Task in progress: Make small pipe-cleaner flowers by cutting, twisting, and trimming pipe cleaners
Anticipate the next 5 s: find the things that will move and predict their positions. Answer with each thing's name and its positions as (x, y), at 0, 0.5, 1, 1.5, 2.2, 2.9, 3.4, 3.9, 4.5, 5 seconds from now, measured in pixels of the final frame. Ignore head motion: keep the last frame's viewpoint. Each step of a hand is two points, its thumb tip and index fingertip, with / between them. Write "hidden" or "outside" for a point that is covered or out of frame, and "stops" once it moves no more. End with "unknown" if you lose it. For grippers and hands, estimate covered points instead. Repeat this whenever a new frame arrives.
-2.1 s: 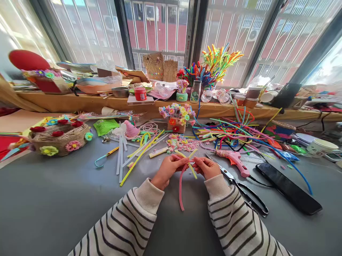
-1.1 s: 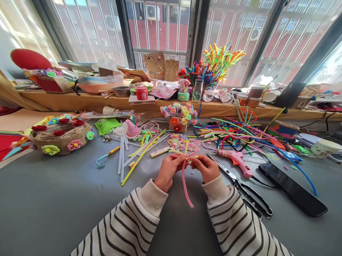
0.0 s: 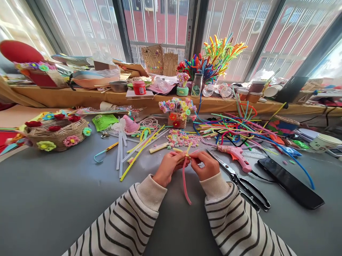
pink and yellow pipe-cleaner flower: (186, 156) (184, 154) (186, 157) (188, 156) (188, 156) (189, 156) (189, 157) (189, 156) (193, 162) (189, 157)
left hand: (187, 152)/(188, 157) (186, 152)/(185, 154) (188, 153)/(185, 155) (190, 156)/(190, 153) (189, 154)/(188, 152) (192, 157)/(196, 155) (191, 155)/(189, 156) (190, 154)/(190, 160) (195, 158)/(196, 166) (190, 155)/(190, 158)
right hand: (194, 160)/(189, 158) (194, 158)/(187, 152) (190, 157)/(189, 158) (191, 157)/(197, 163) (192, 159)/(190, 158) (193, 159)/(196, 164) (193, 154)/(193, 160) stops

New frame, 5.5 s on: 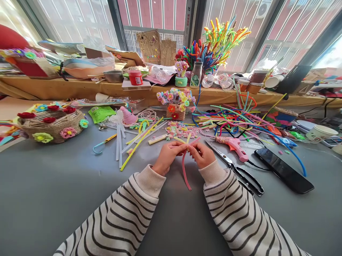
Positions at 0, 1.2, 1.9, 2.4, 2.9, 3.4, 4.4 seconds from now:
right hand: (189, 147)/(189, 152) (196, 143)/(198, 143) (196, 147)/(192, 147) (194, 149)/(192, 151) (194, 147)/(191, 144) (195, 148)/(190, 147) (194, 146)/(193, 147)

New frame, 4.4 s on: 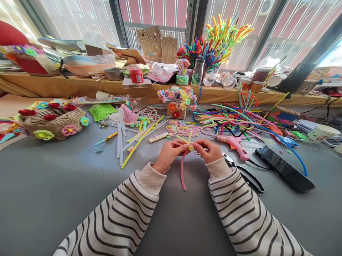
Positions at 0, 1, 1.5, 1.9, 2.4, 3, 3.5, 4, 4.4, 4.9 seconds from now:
left hand: (191, 145)/(189, 147) (191, 146)/(190, 149) (191, 147)/(191, 150) (193, 148)/(192, 150) (192, 145)/(189, 148) (191, 146)/(189, 149) (192, 148)/(192, 149) (191, 148)/(191, 151) (179, 136)/(182, 137) (193, 148)/(194, 145)
right hand: (195, 144)/(193, 145) (194, 147)/(191, 147) (193, 147)/(196, 152) (194, 146)/(196, 153) (195, 147)/(191, 145) (193, 148)/(192, 149) (193, 148)/(196, 152) (193, 147)/(193, 151) (199, 140)/(196, 145) (196, 141)/(195, 146)

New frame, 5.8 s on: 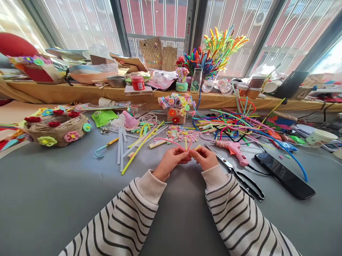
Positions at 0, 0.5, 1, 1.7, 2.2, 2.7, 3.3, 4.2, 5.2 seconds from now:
left hand: (190, 153)/(189, 154) (194, 158)/(192, 161) (185, 148)/(184, 151) (186, 150)/(188, 151) (185, 148)/(186, 152) (187, 149)/(187, 151) (187, 150)/(187, 153) (187, 149)/(187, 152) (185, 147)/(188, 152)
right hand: (190, 151)/(192, 154) (191, 152)/(190, 154) (189, 154)/(190, 153) (197, 147)/(196, 147) (192, 150)/(192, 149) (189, 151)/(187, 156) (195, 148)/(193, 149) (192, 151)/(195, 146) (193, 154)/(187, 152)

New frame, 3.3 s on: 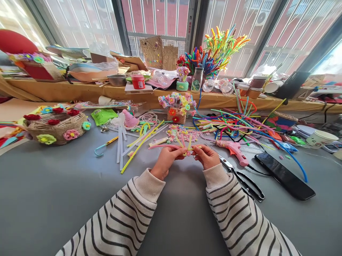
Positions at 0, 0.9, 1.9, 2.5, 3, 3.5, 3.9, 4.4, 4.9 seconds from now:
right hand: (195, 148)/(194, 149) (192, 151)/(195, 146) (193, 154)/(187, 152) (195, 152)/(190, 150) (191, 152)/(189, 153) (190, 153)/(190, 156) (193, 153)/(192, 155) (191, 150)/(192, 154) (192, 151)/(189, 152)

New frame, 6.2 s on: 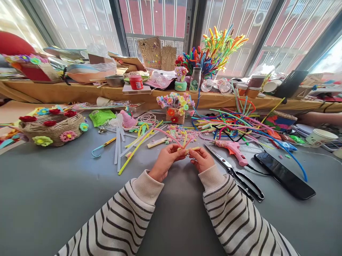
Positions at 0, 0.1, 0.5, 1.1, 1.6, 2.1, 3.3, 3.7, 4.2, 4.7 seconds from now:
pink and yellow pipe-cleaner flower: (185, 150) (185, 150) (188, 157) (186, 151) (186, 152) (184, 151) (186, 148) (187, 147) (185, 148) (189, 147)
left hand: (186, 150)/(184, 150) (187, 151)/(184, 150) (191, 162)/(187, 161) (185, 151)/(184, 151) (186, 152)/(186, 152) (183, 149)/(184, 150) (186, 150)/(184, 150) (186, 150)/(185, 150) (186, 150)/(183, 151) (185, 151)/(189, 151)
right hand: (190, 150)/(191, 152) (190, 150)/(190, 150) (190, 151)/(192, 158) (193, 149)/(192, 148) (193, 150)/(193, 150) (192, 153)/(186, 152) (189, 152)/(190, 156) (189, 150)/(189, 153) (188, 152)/(187, 154) (187, 150)/(190, 156)

